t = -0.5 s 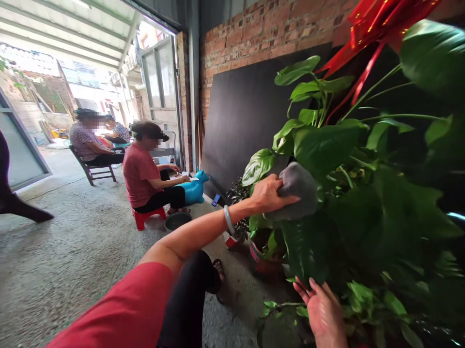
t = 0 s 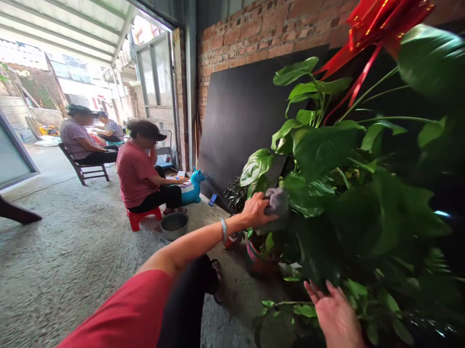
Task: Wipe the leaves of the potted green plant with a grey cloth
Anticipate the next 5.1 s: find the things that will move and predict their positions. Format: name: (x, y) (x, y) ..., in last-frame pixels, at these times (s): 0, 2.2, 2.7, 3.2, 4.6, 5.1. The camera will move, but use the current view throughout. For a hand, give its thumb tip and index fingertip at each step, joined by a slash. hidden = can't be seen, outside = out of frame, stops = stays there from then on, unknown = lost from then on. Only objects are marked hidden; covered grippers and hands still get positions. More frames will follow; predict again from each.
grey cloth: (275, 209) (443, 249) (352, 189) (339, 239) (308, 210) (296, 193)
left hand: (277, 219)/(268, 211) (439, 270)/(412, 245) (357, 198)/(340, 187) (336, 247)/(324, 230) (304, 211)/(291, 211) unknown

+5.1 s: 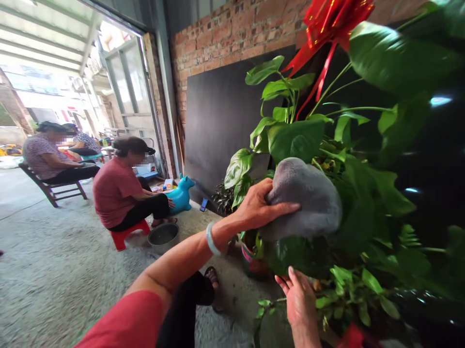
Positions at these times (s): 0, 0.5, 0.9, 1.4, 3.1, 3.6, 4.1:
grey cloth: (274, 190) (265, 178) (261, 241) (327, 176) (272, 291) (305, 153) (312, 155)
right hand: (291, 265)/(290, 272) (302, 269)/(304, 277) (307, 274)/(311, 276) (308, 277)/(312, 277) outside unknown

